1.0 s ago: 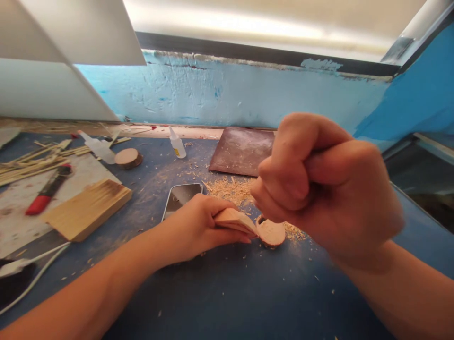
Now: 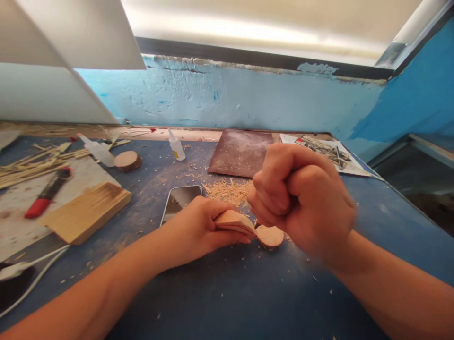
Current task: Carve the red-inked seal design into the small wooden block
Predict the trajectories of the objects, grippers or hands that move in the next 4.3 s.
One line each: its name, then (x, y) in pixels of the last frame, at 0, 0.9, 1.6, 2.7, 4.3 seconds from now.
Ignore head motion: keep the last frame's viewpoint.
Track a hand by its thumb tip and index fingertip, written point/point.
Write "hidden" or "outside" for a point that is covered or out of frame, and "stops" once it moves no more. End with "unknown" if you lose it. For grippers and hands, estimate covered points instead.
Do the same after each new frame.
right hand: (271, 185)/(298, 212) (270, 180)/(296, 213) (269, 184)/(289, 215) (275, 174)/(308, 213) (265, 173)/(271, 186)

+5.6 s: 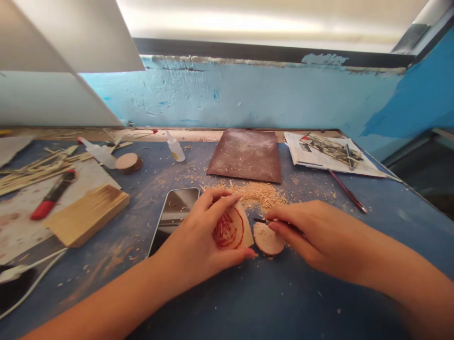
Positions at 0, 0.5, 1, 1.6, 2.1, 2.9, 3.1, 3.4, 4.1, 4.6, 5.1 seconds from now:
small wooden block with red seal design: (231, 228) (214, 207) (217, 219) (218, 221) (216, 215) (219, 218) stops
wooden-handled carving knife: (278, 223) (269, 223) (277, 211) (277, 213) (277, 193) (279, 200) (281, 198) (281, 198) (286, 193) (292, 190) (292, 194)
left hand: (253, 252)/(242, 198) (238, 217)/(215, 176) (237, 214)/(226, 198) (239, 217)/(232, 202) (235, 205)/(227, 198) (234, 214)/(229, 199) (235, 212)/(229, 199) (233, 215)/(227, 201) (235, 215)/(229, 201) (235, 209)/(229, 200) (237, 208)/(229, 203)
right hand: (277, 227)/(283, 241) (253, 227)/(246, 233) (265, 214)/(250, 208) (271, 213)/(256, 209) (264, 204)/(258, 193) (261, 223)/(257, 198) (260, 215)/(257, 197) (262, 215)/(258, 195) (261, 204)/(263, 206) (267, 200)/(266, 195) (263, 211)/(262, 200)

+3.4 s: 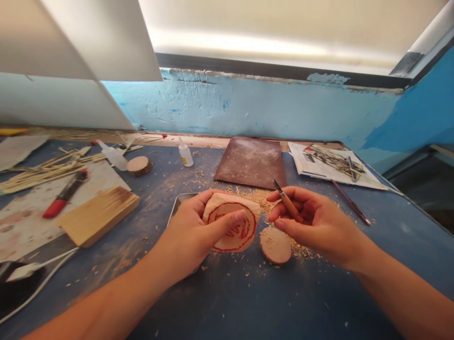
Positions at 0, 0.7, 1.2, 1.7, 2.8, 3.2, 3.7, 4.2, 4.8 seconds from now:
wooden-handled carving knife: (291, 207) (296, 202) (302, 199) (302, 203) (318, 201) (319, 203) (314, 207) (318, 207) (306, 195)
right hand: (273, 222)/(268, 203) (273, 212)/(273, 213) (278, 208)/(277, 203) (274, 218)/(273, 208) (278, 205)/(280, 208) (278, 205)/(282, 211) (276, 210)/(283, 218) (277, 215)/(284, 217) (281, 200)/(280, 216)

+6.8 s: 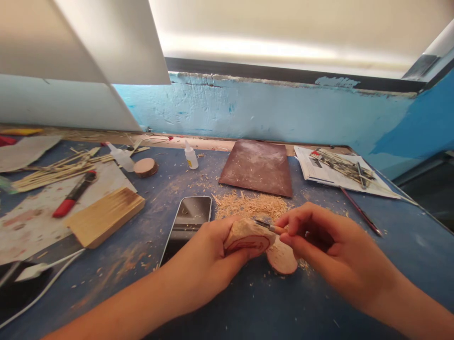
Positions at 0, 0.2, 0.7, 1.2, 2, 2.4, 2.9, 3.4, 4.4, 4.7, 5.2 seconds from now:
small wooden block with red seal design: (248, 235) (248, 236) (247, 234) (249, 239) (245, 233) (244, 232) (245, 234) (247, 234) (253, 259) stops
wooden-handled carving knife: (285, 233) (284, 233) (290, 235) (282, 231) (287, 232) (282, 236) (284, 235) (289, 226) (290, 260) (281, 254) (289, 242)
left hand: (265, 249)/(270, 247) (265, 249)/(270, 246) (265, 247)/(266, 246) (265, 249)/(267, 254) (262, 247)/(265, 241) (265, 248)/(272, 237) (264, 243)/(267, 243) (261, 247)/(264, 242) (271, 297)/(256, 224) (269, 287)/(247, 229) (265, 291)/(255, 229)
right hand: (284, 235)/(285, 237) (280, 239)/(283, 238) (293, 239)/(279, 234) (274, 237)/(270, 232) (279, 235)/(274, 234) (278, 242)/(269, 240) (283, 236)/(273, 236) (284, 229)/(277, 224) (315, 272)/(281, 256) (306, 271)/(279, 266) (288, 266)/(263, 250)

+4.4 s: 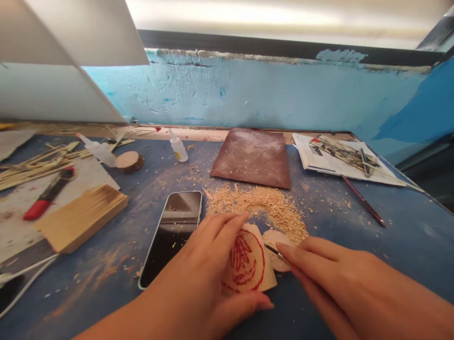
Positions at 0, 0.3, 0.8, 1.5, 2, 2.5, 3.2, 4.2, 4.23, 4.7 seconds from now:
small wooden block with red seal design: (245, 261) (246, 259) (248, 262) (241, 240) (243, 237) (243, 250) (245, 246) stops
wooden-handled carving knife: (287, 261) (277, 254) (286, 242) (302, 219) (350, 211) (318, 219) (315, 259) (298, 260) (301, 257) (301, 262)
left hand: (265, 303)/(249, 221) (263, 291)/(239, 226) (260, 294)/(247, 227) (252, 258)/(260, 238) (243, 253)/(248, 249) (249, 261)/(254, 255) (255, 260)/(258, 257) (259, 261)/(258, 259) (258, 261)/(257, 259) (257, 259)/(252, 259)
right hand: (316, 275)/(277, 257) (306, 273)/(275, 268) (285, 267)/(257, 249) (293, 221)/(281, 202) (330, 197)/(341, 181) (321, 210)/(290, 229) (360, 189)/(402, 270) (327, 171)/(366, 241) (331, 170)/(372, 241) (321, 168)/(359, 231)

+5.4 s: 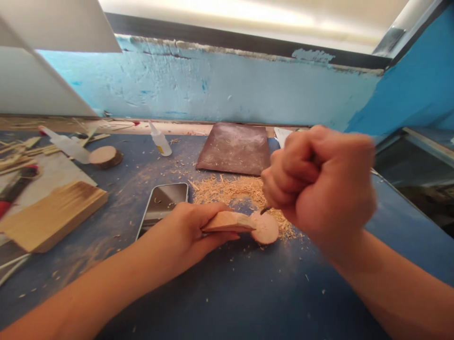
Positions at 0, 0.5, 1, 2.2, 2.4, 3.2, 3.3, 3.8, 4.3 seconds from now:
small wooden block with red seal design: (229, 223) (230, 223) (230, 221) (230, 222) (230, 223) (229, 229) (230, 223) (229, 222) (225, 213)
wooden-handled carving knife: (267, 209) (262, 209) (264, 209) (259, 216) (262, 211) (255, 231) (262, 217) (266, 209) (260, 211)
right hand: (277, 150)/(301, 190) (267, 160)/(289, 197) (276, 151)/(298, 194) (277, 157)/(304, 195) (277, 154)/(304, 196) (273, 167)/(304, 208) (273, 166)/(304, 211) (276, 164)/(308, 206) (270, 157)/(281, 196)

